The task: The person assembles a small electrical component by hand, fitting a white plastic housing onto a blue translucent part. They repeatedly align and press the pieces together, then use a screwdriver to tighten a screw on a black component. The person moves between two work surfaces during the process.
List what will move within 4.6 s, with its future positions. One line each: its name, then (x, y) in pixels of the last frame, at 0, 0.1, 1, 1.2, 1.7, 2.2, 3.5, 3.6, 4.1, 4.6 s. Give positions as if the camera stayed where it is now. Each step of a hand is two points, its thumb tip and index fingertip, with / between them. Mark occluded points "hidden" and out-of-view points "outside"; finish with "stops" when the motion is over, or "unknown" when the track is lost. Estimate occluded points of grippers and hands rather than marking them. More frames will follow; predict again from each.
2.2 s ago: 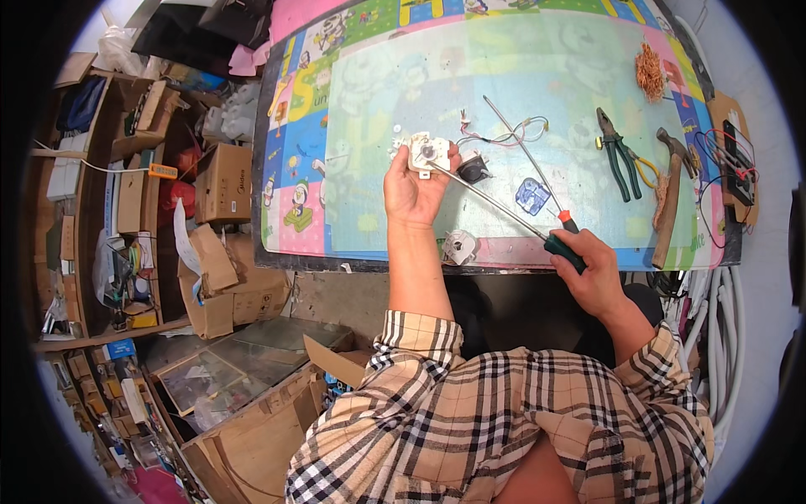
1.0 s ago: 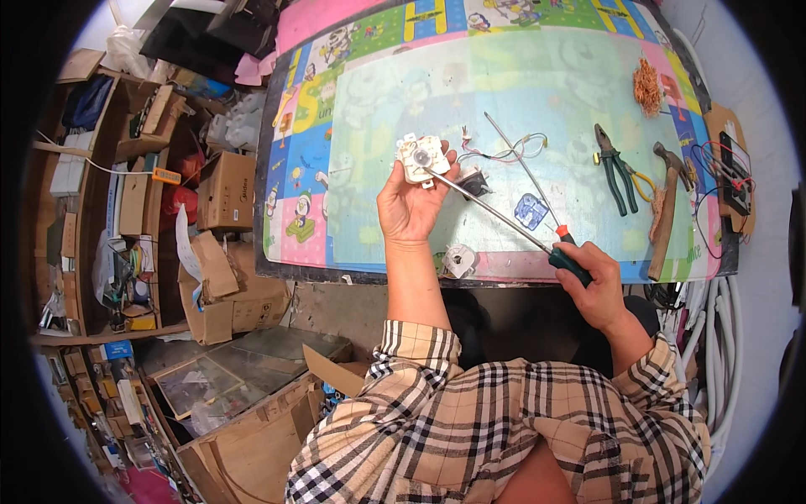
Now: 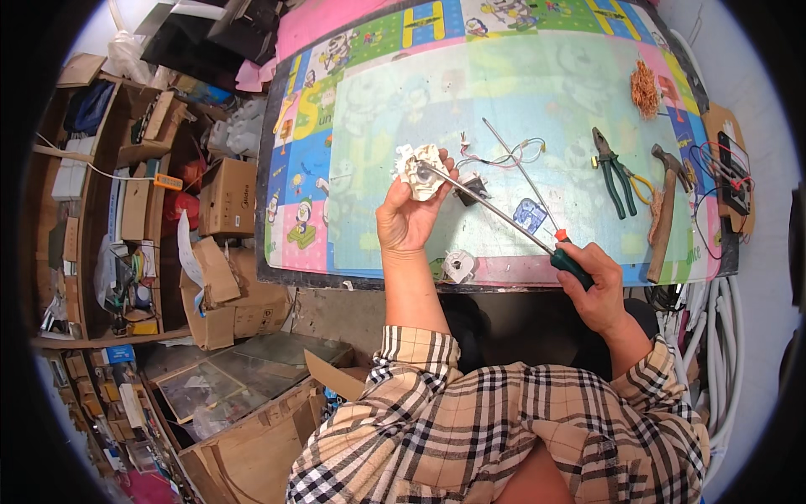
white plastic housing with metal shaft: (421, 170) (420, 171) (417, 159) (417, 154) (424, 159) (419, 160) (400, 169) (394, 171) (392, 177) (468, 190)
blue translucent plastic cover: (530, 215) (530, 215) (530, 215) (530, 215) (530, 215) (530, 215) (530, 215) (530, 215) (525, 212) (501, 203)
green-handled screwdriver: (511, 223) (511, 223) (515, 211) (516, 210) (511, 224) (519, 204) (587, 184) stops
left hand: (404, 186)/(427, 150) (399, 183)/(424, 150) (419, 169)/(412, 147) (433, 164)/(405, 146) (449, 165)/(402, 145) (433, 159)/(403, 149) (373, 166)/(389, 156) (367, 168)/(385, 157) (370, 170)/(385, 163) (460, 182)/(470, 176)
right hand: (562, 275)/(563, 245) (562, 276)/(563, 246) (561, 270)/(562, 243) (555, 269)/(553, 247) (553, 270)/(542, 255) (561, 261)/(552, 246) (606, 232)/(615, 211) (597, 223)/(603, 195) (541, 225)/(551, 196) (518, 225)/(527, 186)

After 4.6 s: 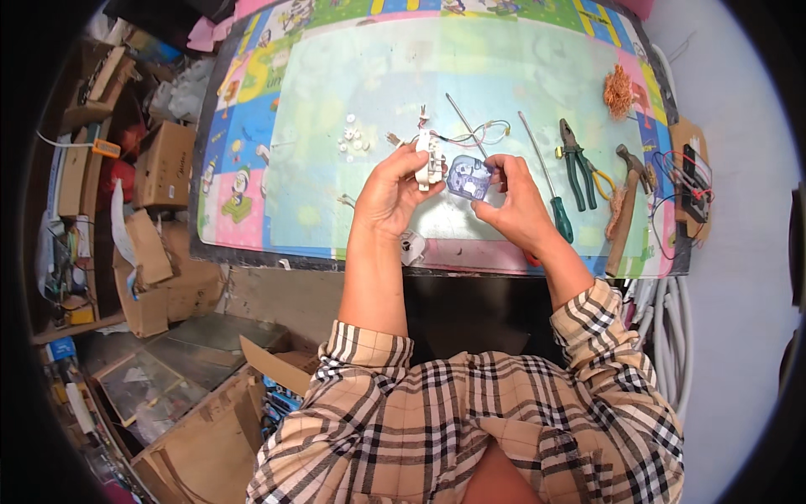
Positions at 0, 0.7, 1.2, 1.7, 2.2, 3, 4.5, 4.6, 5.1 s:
white plastic housing with metal shaft: (429, 161) (458, 161) (454, 166) (454, 173) (446, 162) (477, 135) (462, 157) stops
blue translucent plastic cover: (469, 178) (498, 165) (492, 155) (488, 151) (510, 143) (511, 138) (495, 155) (492, 156) (477, 165)
left hand: (422, 152)/(431, 146) (461, 163)/(458, 146) (452, 150)/(466, 146) (446, 142)/(465, 145) (442, 146)/(444, 142) (461, 171)/(478, 123) (464, 162)/(455, 122) (461, 164)/(454, 124) (470, 167)/(453, 138)
right hand: (479, 203)/(491, 163) (489, 192)/(495, 145) (478, 186)/(489, 146) (476, 172)/(485, 146) (498, 156)/(496, 139) (511, 146)/(490, 125) (492, 178)/(479, 133) (492, 178)/(481, 134) (485, 174)/(473, 137)

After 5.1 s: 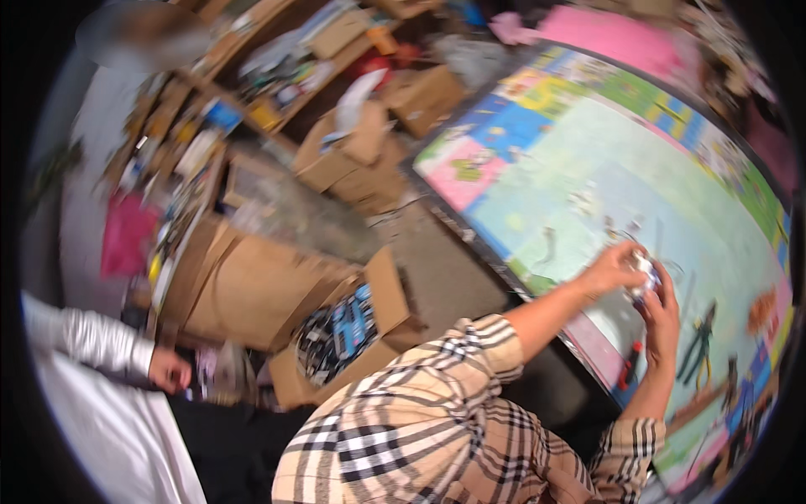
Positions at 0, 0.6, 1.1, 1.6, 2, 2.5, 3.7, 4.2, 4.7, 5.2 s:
white plastic housing with metal shaft: (641, 268) (562, 291) (556, 288) (572, 280) (607, 271) (618, 278) (617, 264) (615, 271) (614, 259) (621, 253)
blue translucent plastic cover: (651, 277) (576, 301) (575, 298) (591, 280) (631, 273) (632, 280) (631, 271) (627, 274) (633, 269) (651, 271)
left hand: (643, 279)/(646, 253) (569, 283)/(562, 281) (567, 274)/(563, 272) (587, 255)/(590, 270) (619, 240)/(628, 266) (636, 246)/(636, 279) (627, 232)/(633, 263) (628, 240)/(631, 264) (619, 226)/(632, 257) (627, 247)/(629, 236)
right hand: (647, 292)/(656, 263) (552, 328)/(559, 282) (557, 318)/(553, 280) (573, 305)/(604, 251) (616, 289)/(638, 264) (618, 299)/(646, 266) (620, 297)/(642, 257) (618, 298)/(638, 257) (623, 294)/(647, 255) (648, 276)/(657, 261)

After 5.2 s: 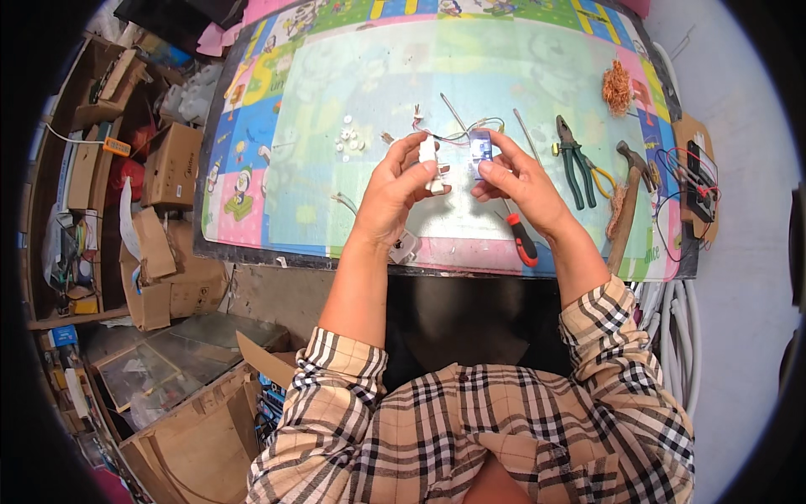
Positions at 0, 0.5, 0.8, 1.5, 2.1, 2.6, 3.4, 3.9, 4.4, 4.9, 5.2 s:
white plastic housing with metal shaft: (431, 165) (452, 165) (455, 174) (459, 179) (454, 173) (425, 160) (411, 157) (398, 158) (427, 174) (430, 193) (438, 169)
blue translucent plastic cover: (481, 154) (474, 163) (477, 171) (480, 176) (475, 170) (480, 153) (484, 152) (486, 150) (481, 151) (450, 174) (462, 169)
left hand: (430, 156)/(429, 139) (468, 194)/(451, 144) (466, 205)/(456, 150) (463, 208)/(454, 148) (452, 196)/(437, 134) (450, 186)/(423, 138) (406, 168)/(417, 133) (360, 156)/(417, 136) (407, 158)/(441, 160) (425, 176)/(441, 156) (453, 195)/(443, 152)
right hand: (480, 165)/(481, 137) (468, 198)/(462, 150) (471, 209)/(465, 161) (472, 213)/(464, 145) (477, 206)/(464, 143) (483, 193)/(481, 124) (490, 189)/(484, 124) (493, 184)/(485, 121) (483, 186)/(481, 122) (453, 211)/(450, 181) (460, 195)/(478, 178)

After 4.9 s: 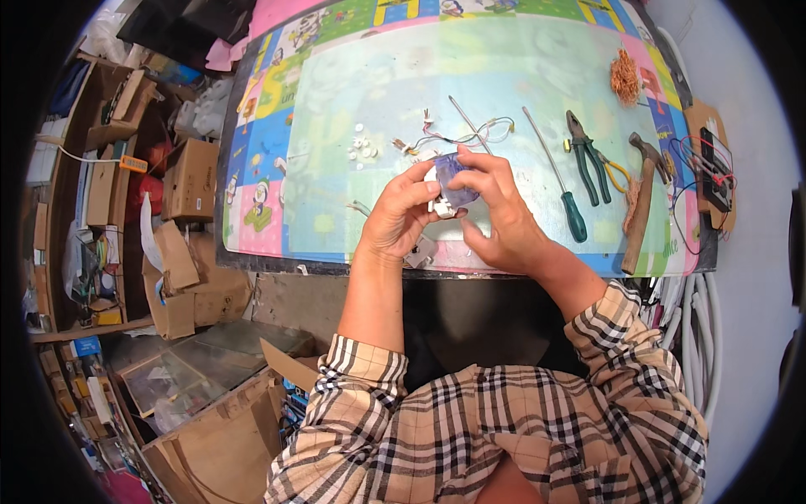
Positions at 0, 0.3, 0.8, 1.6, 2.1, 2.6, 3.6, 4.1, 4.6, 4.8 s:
white plastic housing with metal shaft: (440, 198) (446, 174) (446, 180) (451, 184) (458, 184) (458, 184) (463, 203) (453, 188) (445, 189) (446, 183)
blue translucent plastic cover: (457, 179) (468, 173) (466, 180) (472, 183) (475, 182) (474, 180) (478, 194) (482, 186) (469, 190) (469, 185)
left hand: (433, 182)/(449, 160) (461, 200)/(450, 156) (461, 211)/(453, 154) (465, 215)/(457, 153) (471, 215)/(462, 157) (470, 209)/(463, 166) (458, 172)/(475, 185) (454, 194)/(457, 161) (446, 201)/(454, 162) (455, 206)/(452, 159)
right hand: (462, 215)/(456, 186) (468, 199)/(485, 181) (467, 216)/(463, 152) (476, 219)/(465, 156) (477, 217)/(468, 154) (476, 209)/(467, 156) (476, 173)/(473, 191) (481, 192)/(473, 157) (470, 207)/(464, 159) (474, 210)/(466, 153)

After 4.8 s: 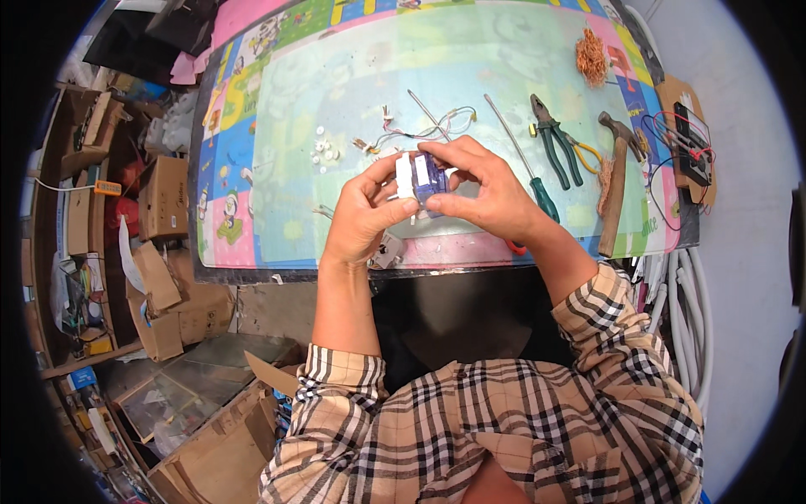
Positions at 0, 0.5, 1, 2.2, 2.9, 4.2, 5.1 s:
white plastic housing with metal shaft: (405, 180) (395, 183) (376, 175) (356, 175) (388, 167) (413, 185) (414, 184)
blue translucent plastic cover: (429, 180) (431, 169) (447, 167) (441, 173) (439, 172) (431, 184) (431, 181)
left hand: (416, 203)/(411, 155) (376, 191)/(407, 148) (338, 180)/(395, 136) (324, 168)/(383, 139) (349, 161)/(392, 136) (433, 217)/(417, 154) (429, 215)/(419, 158)
right hand: (436, 206)/(424, 148) (435, 198)/(427, 139) (448, 177)/(435, 132) (443, 183)/(430, 138) (443, 185)/(430, 139) (443, 216)/(420, 155) (442, 213)/(423, 152)

